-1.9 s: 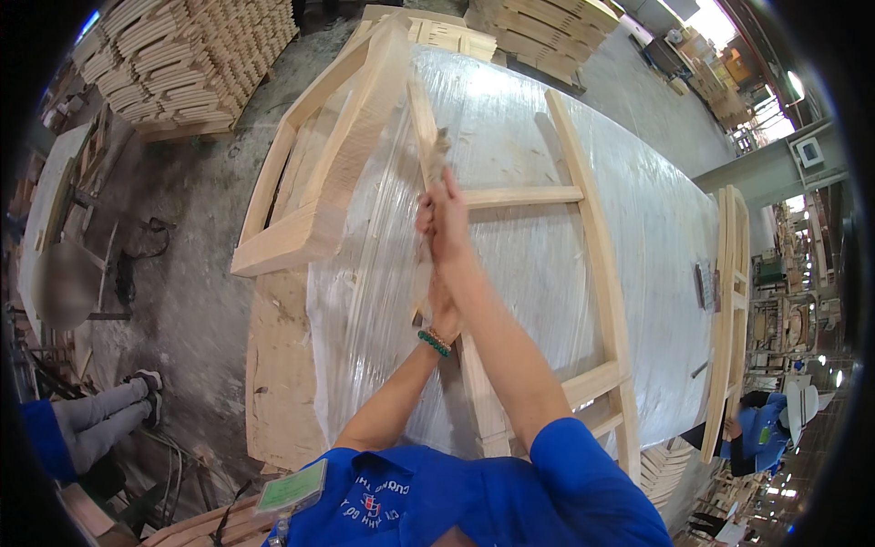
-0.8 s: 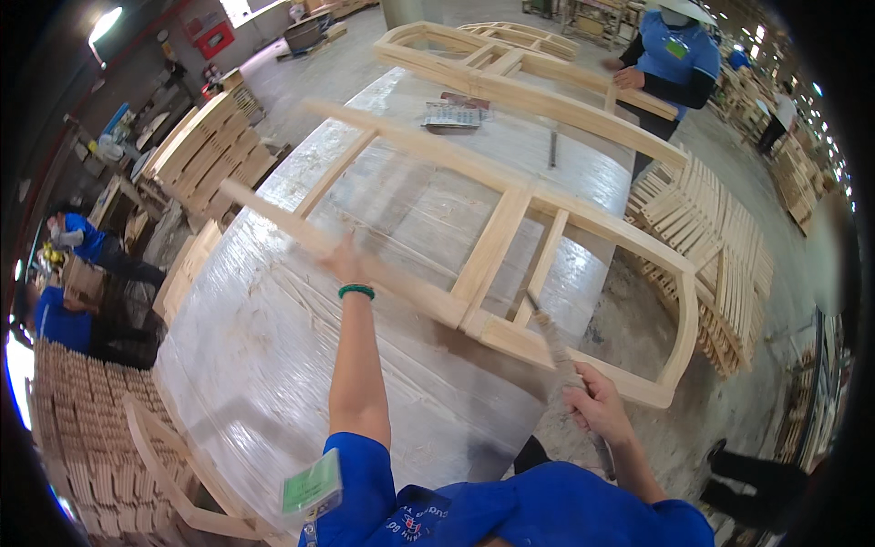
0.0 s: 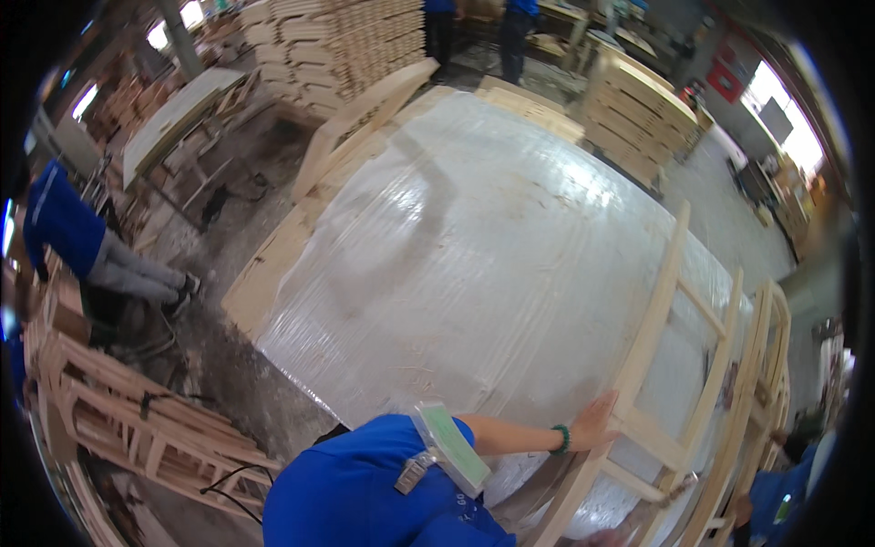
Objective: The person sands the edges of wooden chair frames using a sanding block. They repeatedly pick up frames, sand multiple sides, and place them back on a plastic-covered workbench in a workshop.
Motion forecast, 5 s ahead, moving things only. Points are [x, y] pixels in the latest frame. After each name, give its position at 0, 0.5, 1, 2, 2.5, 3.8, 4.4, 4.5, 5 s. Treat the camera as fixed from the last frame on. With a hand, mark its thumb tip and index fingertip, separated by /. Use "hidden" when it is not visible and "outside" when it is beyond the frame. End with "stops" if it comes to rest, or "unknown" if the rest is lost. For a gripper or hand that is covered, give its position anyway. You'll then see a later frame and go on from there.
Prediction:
wooden chair back frame: [656, 440] [684, 430] stops
cloth-wrapped scraper tool: [670, 498] [528, 369] [475, 341] stops
wooden chair back frame with black strap: [355, 130] [355, 130] [320, 143] [252, 147] [199, 119] [247, 62] [297, 49] [309, 47] hidden
left hand: [617, 431]/[617, 389] [388, 200]/[369, 179] [372, 143]/[374, 109] [231, 150]/[231, 135] [182, 189]/[184, 151] [243, 50]/[243, 50] [286, 24]/[280, 24] [295, 29]/[288, 27] [290, 103]/[305, 96]
right hand: [611, 520]/[618, 512] [509, 367]/[531, 350] [473, 313]/[487, 300] [291, 110]/[310, 113] [211, 72]/[223, 75] [280, 42]/[295, 38] [261, 5]/outside [234, 6]/outside [177, 55]/[180, 47]

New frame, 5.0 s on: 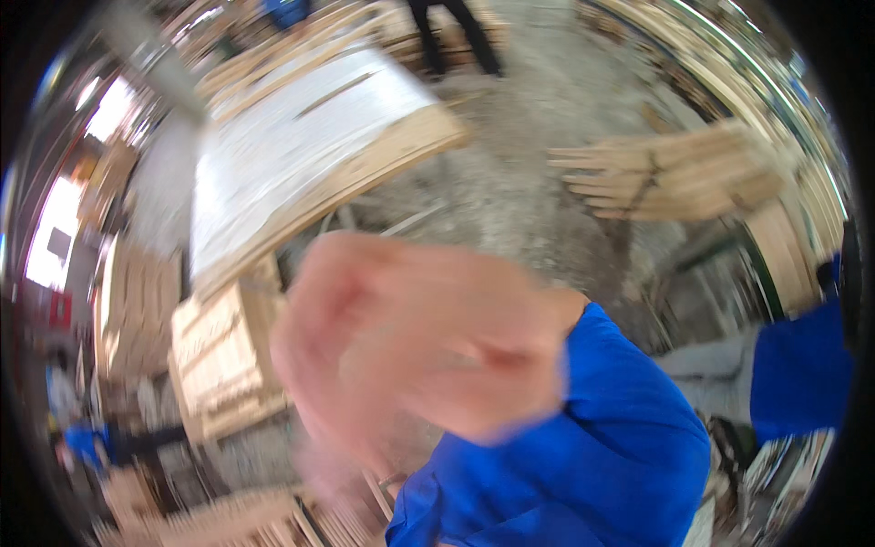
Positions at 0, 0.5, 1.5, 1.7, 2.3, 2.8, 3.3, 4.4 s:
wooden chair back frame: [643, 153] [643, 153] [676, 127] [676, 108] [620, 75] [557, 69] [511, 110] [409, 45]
left hand: [346, 431]/[325, 439] [452, 279]/[440, 279] [605, 106]/[602, 106] [643, 101]/[642, 95] [606, 30]/[601, 28] [532, 5]/[523, 13] [471, 47]/[460, 60] [343, 68]/[323, 89]
right hand: [411, 417]/[348, 427] [659, 168]/[652, 158] [714, 129]/[731, 147] [708, 102]/[720, 116] [636, 63]/[631, 62] [593, 88]/[588, 95] [551, 87]/[535, 91] outside

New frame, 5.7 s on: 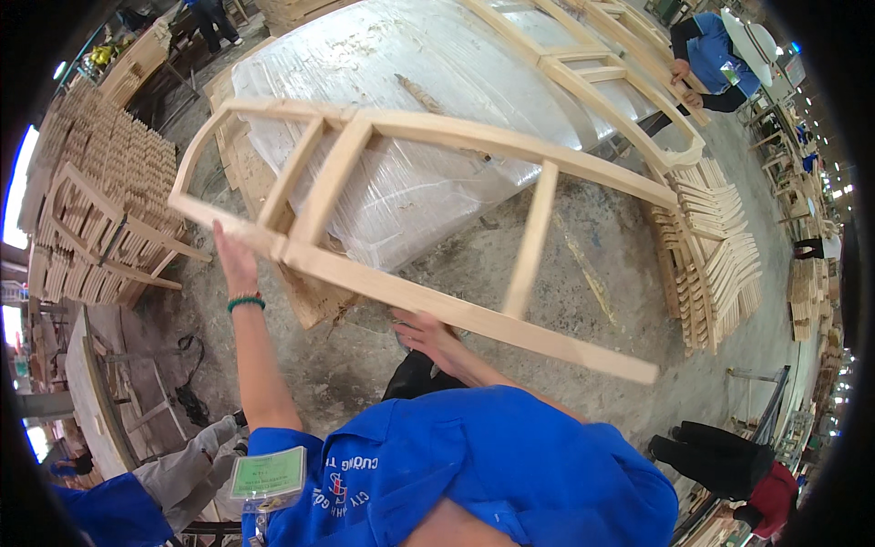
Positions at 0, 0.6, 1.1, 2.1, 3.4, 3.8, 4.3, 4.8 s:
cloth-wrapped scraper tool: [427, 101] [427, 101] [427, 101] [519, 80] [273, 316] [280, 238] [246, 261] [210, 253]
wooden chair back frame: [332, 185] [320, 145] [322, 140] [321, 125] [306, 114] stops
left hand: [215, 221]/[230, 211] [366, 244]/[324, 229] [373, 247]/[343, 224] [355, 224]/[334, 201] [387, 274]/[340, 256] [398, 265]/[355, 254] [397, 274]/[372, 258] [415, 268]/[397, 255]
right hand: [421, 313]/[406, 305] [526, 306]/[505, 299] [463, 122]/[479, 126] [537, 83]/[551, 83] [380, 295]/[368, 276] [359, 228]/[359, 203] [323, 237]/[323, 240] [315, 234]/[304, 233]

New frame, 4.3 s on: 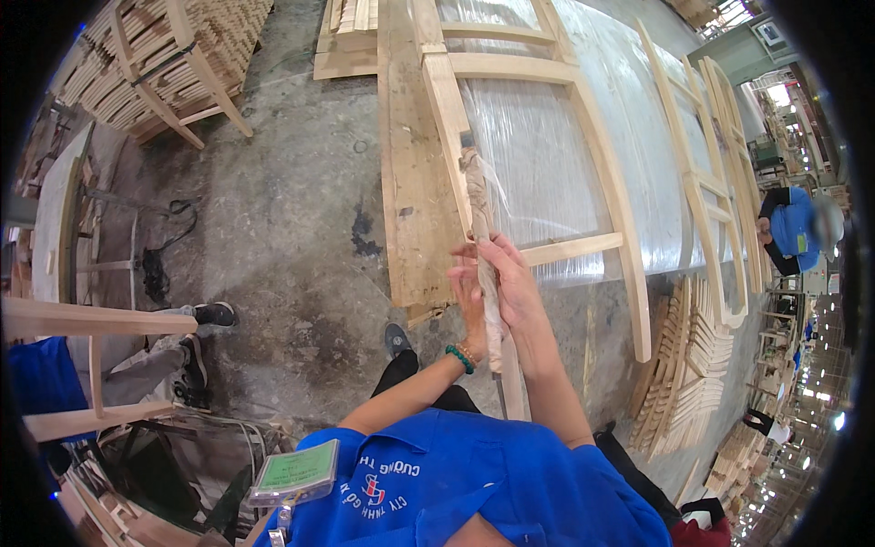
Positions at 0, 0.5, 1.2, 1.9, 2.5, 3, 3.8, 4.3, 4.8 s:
cloth-wrapped scraper tool: [485, 267] [467, 236] [464, 228] [447, 201] [443, 195] [458, 263] [676, 393] [676, 482] [727, 427]
wooden chair back frame: [509, 68] [512, 67] [513, 72] [501, 61] [507, 69] [508, 68] [491, 60] [483, 52] [504, 51]
left hand: [506, 294]/[487, 263] [524, 297]/[509, 272] [525, 314]/[519, 300] [524, 310]/[525, 303] [524, 307]/[520, 314] [512, 305]/[504, 285] [502, 279]/[467, 241] [495, 256]/[455, 227] [738, 202]/[732, 189]
right hand: [486, 232]/[469, 227] [490, 230]/[465, 213] [466, 194]/[468, 173] [449, 163]/[448, 152] [444, 159]/[440, 148] [405, 199]/[405, 170] [627, 326]/[622, 289] [659, 453]/[661, 438] [709, 411]/[707, 416]

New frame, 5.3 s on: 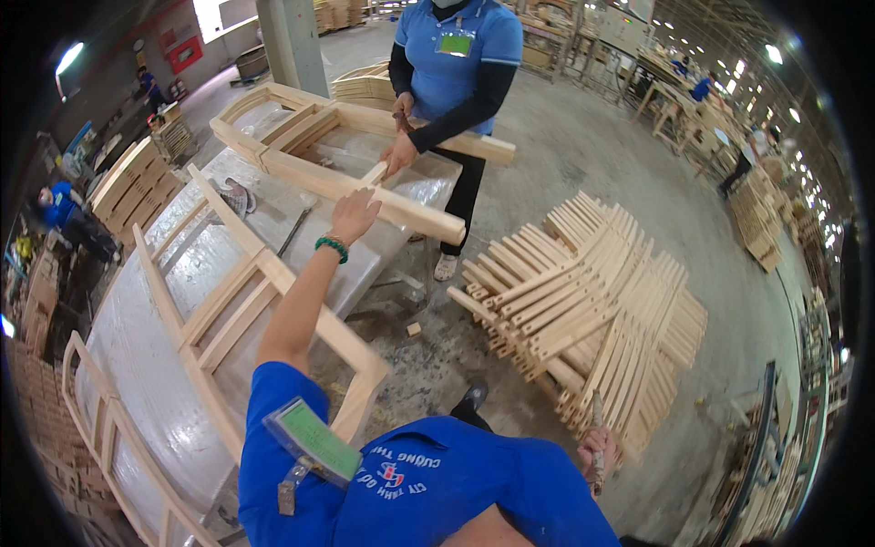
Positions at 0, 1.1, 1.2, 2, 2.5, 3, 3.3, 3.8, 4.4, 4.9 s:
cloth-wrapped scraper tool: [597, 438] [581, 245] [582, 226] [487, 142] [464, 122] [463, 128] [464, 132] [441, 127] [448, 130] [415, 150]
left hand: [375, 204]/[368, 195] [422, 150]/[418, 137] [422, 150]/[418, 138] [367, 200]/[363, 188] [407, 181]/[404, 172] [393, 190]/[389, 177] [382, 197]/[377, 186] [380, 194]/[375, 184] [399, 186]/[392, 179] [319, 194]/[294, 195]
right hand: [605, 424]/[604, 432] [588, 241]/[585, 244] [589, 228]/[582, 228] [496, 137]/[491, 142] [474, 118]/[471, 126] [474, 121]/[472, 130] [474, 125]/[471, 133] [452, 121]/[450, 127] [461, 123]/[460, 129] [432, 136]/[414, 145]

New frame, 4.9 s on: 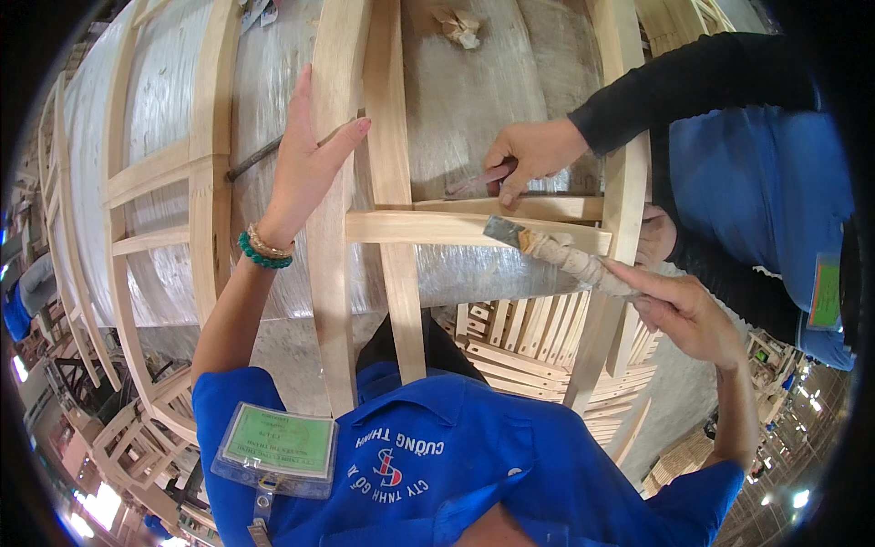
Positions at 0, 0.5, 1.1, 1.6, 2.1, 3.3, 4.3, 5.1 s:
cloth-wrapped scraper tool: [602, 273] [575, 252] [591, 304] [592, 285] [585, 232] [564, 232] [571, 234] [563, 225]
left hand: [365, 119]/[323, 69] [367, 126]/[340, 87] [365, 62]/[324, 21] [363, 69]/[325, 27] [329, 168]/[311, 126] [309, 173]/[303, 133] unknown
right hand: [642, 312]/[614, 265] [621, 282]/[579, 244] [617, 331]/[582, 292] [639, 318]/[604, 275] [642, 251]/[588, 223] [612, 256]/[565, 220] [619, 254]/[576, 224] [612, 238]/[566, 210]

